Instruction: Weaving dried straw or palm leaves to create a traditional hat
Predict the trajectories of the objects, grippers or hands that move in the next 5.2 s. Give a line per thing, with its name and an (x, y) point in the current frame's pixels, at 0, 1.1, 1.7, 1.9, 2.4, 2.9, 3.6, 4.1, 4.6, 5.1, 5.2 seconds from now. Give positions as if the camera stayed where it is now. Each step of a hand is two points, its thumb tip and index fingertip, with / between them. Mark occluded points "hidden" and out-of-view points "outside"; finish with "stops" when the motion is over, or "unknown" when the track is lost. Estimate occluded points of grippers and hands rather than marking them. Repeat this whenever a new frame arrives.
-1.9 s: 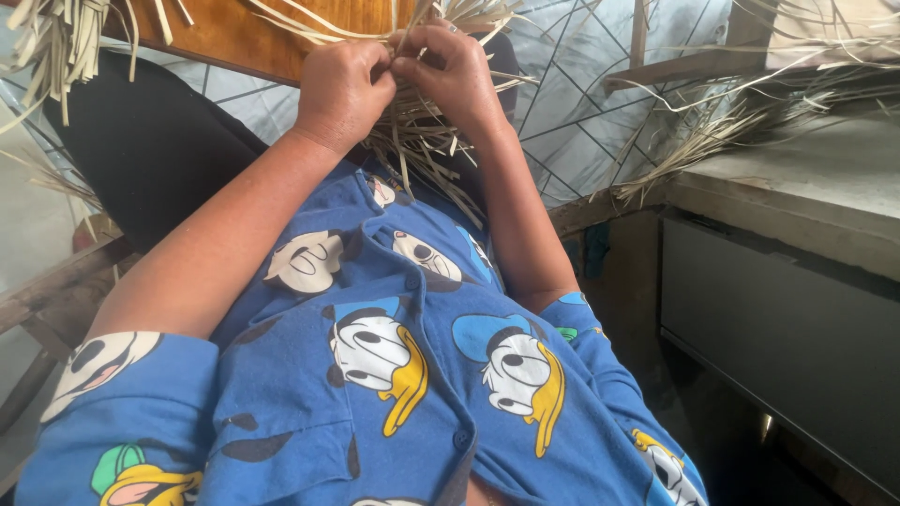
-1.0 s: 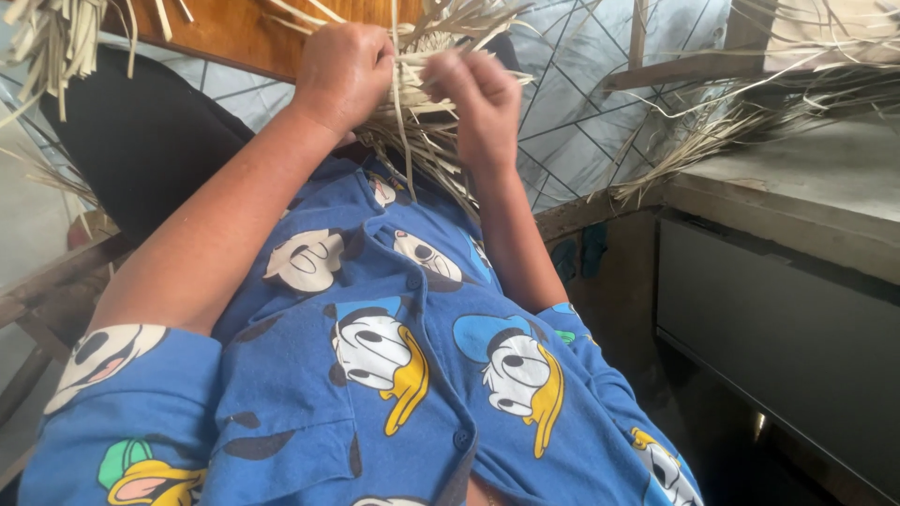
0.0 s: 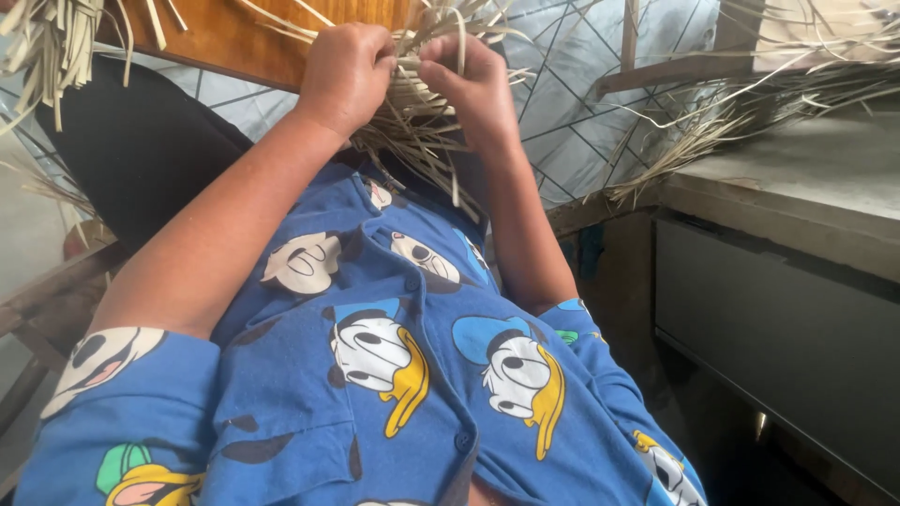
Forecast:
partly woven straw hat piece: (412, 79) (403, 79) (391, 82) (390, 79) (393, 76) (391, 74) (380, 77) (393, 61) (396, 65) (414, 74) (420, 75)
left hand: (390, 57)/(384, 60) (370, 65)/(369, 78) (365, 61)/(337, 83) (372, 58)/(357, 67) (363, 63)/(363, 69) (357, 53)/(338, 72) (367, 59)/(371, 55) (383, 66)/(343, 81) (331, 49)/(348, 41) (388, 66)/(385, 78) (405, 63)/(401, 81)
right hand: (421, 69)/(428, 60) (401, 90)/(405, 100) (413, 69)/(414, 45) (399, 84)/(394, 39) (403, 58)/(400, 64) (456, 85)/(402, 102) (381, 63)/(369, 48) (317, 127)/(315, 136) (386, 83)/(382, 68) (381, 129)/(393, 85) (388, 130)/(414, 73)

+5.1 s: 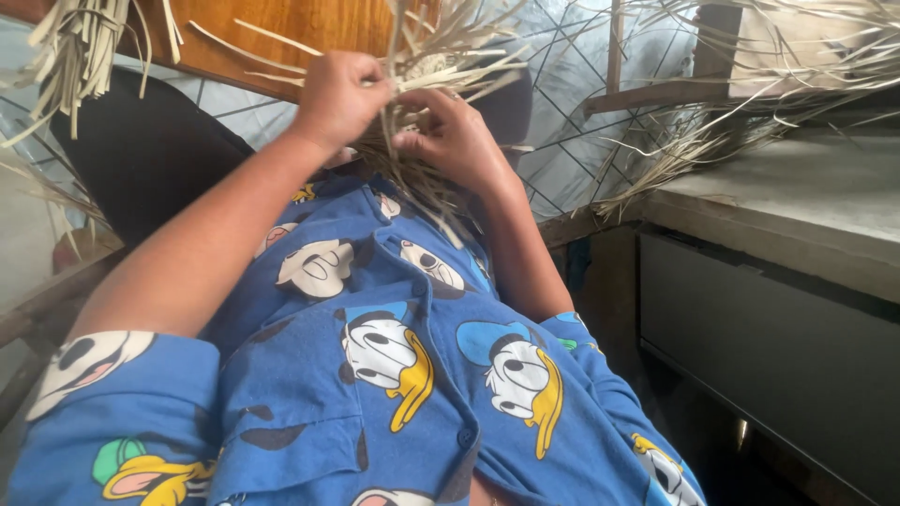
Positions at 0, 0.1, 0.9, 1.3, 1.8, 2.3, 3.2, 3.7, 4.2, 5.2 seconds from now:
partly woven straw hat piece: (419, 91) (425, 93) (467, 65) (455, 65) (442, 68) (456, 76) (441, 88) (452, 92) (439, 111) (430, 109)
left hand: (393, 83)/(390, 95) (409, 81)/(406, 98) (442, 65)/(436, 81) (420, 79)/(392, 104) (405, 107)/(390, 123) (421, 93)/(415, 103) (385, 108)/(384, 118) (396, 113)/(399, 124) (408, 132)/(391, 137) (406, 116)/(401, 117)
right hand: (389, 142)/(399, 101) (396, 143)/(420, 91) (449, 117)/(460, 140) (462, 122)/(454, 112) (471, 73)/(468, 63) (489, 84)/(474, 89) (446, 105)/(451, 92) (438, 133)/(433, 131) (533, 136)/(535, 128) (487, 101)/(471, 94)

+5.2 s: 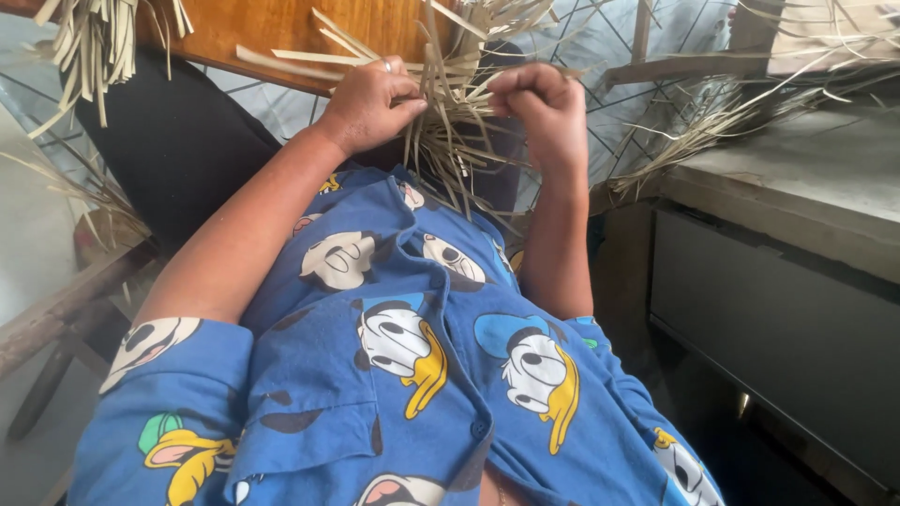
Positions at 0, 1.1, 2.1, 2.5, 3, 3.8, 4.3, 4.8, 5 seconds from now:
left hand: (423, 104)/(418, 104) (419, 106)/(426, 104) (420, 103)/(424, 99) (414, 98)/(425, 94) (424, 111)/(418, 111) (419, 101)/(415, 109) (413, 106)/(421, 101) (415, 106)/(403, 112) (385, 93)/(420, 87)
right hand: (513, 93)/(495, 85) (435, 113)/(428, 99) (433, 125)/(431, 145) (422, 130)/(419, 120) (430, 99)/(435, 114) (500, 96)/(499, 90) (434, 99)/(431, 87) (434, 97)/(440, 104) (440, 92)/(441, 96)

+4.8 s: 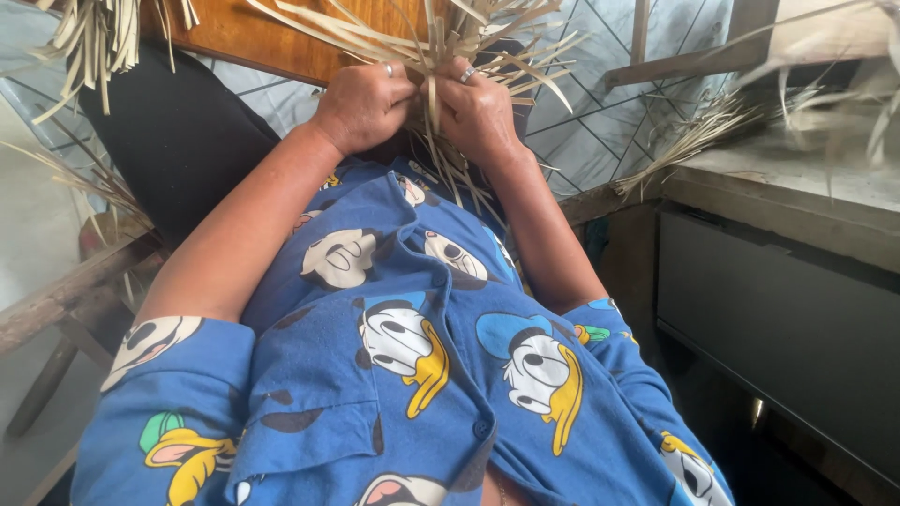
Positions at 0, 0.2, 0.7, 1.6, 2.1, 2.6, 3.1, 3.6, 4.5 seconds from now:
left hand: (411, 101)/(400, 106) (381, 87)/(416, 80) (402, 91)/(415, 90) (403, 88)/(416, 85) (427, 86)/(417, 93) (414, 88)/(418, 95) (429, 84)/(420, 87) (416, 95)/(411, 98) (413, 88)/(420, 97)
right hand: (430, 90)/(436, 97) (435, 85)/(437, 88) (436, 81)/(434, 83) (432, 79)/(435, 81) (437, 81)/(437, 73) (499, 72)/(487, 75) (442, 88)/(430, 71) (434, 80)/(428, 84) (431, 117)/(431, 122)

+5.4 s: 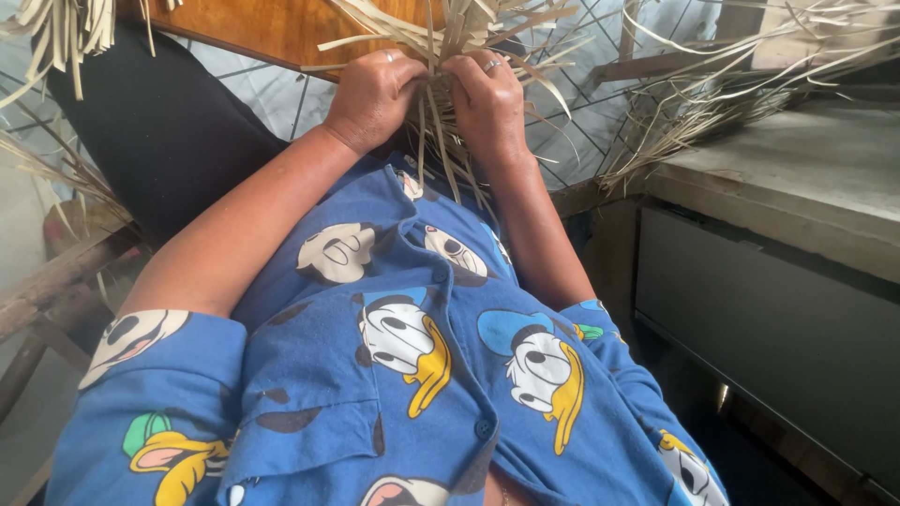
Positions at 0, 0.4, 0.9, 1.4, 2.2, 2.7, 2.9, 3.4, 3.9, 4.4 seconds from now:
left hand: (423, 75)/(426, 77) (419, 81)/(426, 82) (423, 83)/(426, 81) (422, 81)/(426, 78) (430, 78)/(434, 73) (421, 77)/(412, 95) (426, 79)/(427, 80) (427, 72)/(419, 75) (423, 72)/(398, 86) (429, 66)/(415, 71)
right hand: (457, 70)/(447, 65) (425, 110)/(444, 118) (483, 54)/(458, 51) (441, 68)/(443, 71) (436, 61)/(441, 63) (444, 63)/(462, 69) (441, 116)/(446, 112) (443, 84)/(454, 102) (486, 29)/(456, 38) (450, 70)/(439, 55)

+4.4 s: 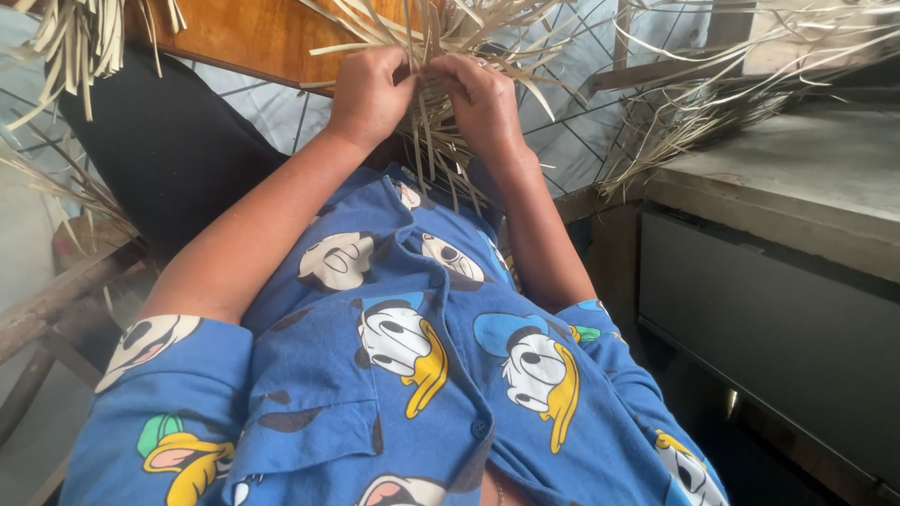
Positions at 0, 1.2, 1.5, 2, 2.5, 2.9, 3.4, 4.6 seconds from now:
partly woven straw hat piece: (433, 77) (434, 76) (435, 78) (439, 77) (451, 84) (445, 78) stops
left hand: (424, 75)/(410, 81) (423, 82)/(426, 82) (424, 81)/(432, 83) (425, 85)/(426, 87) (428, 89)/(434, 87) (430, 79)/(427, 82) (419, 77)/(417, 81) (412, 88)/(410, 83)
right hand: (443, 79)/(433, 65) (438, 62)/(428, 55) (436, 62)/(426, 56) (444, 63)/(461, 74) (448, 125)/(447, 122) (439, 93)/(435, 64) (432, 92)/(437, 92) (416, 115)/(423, 120)

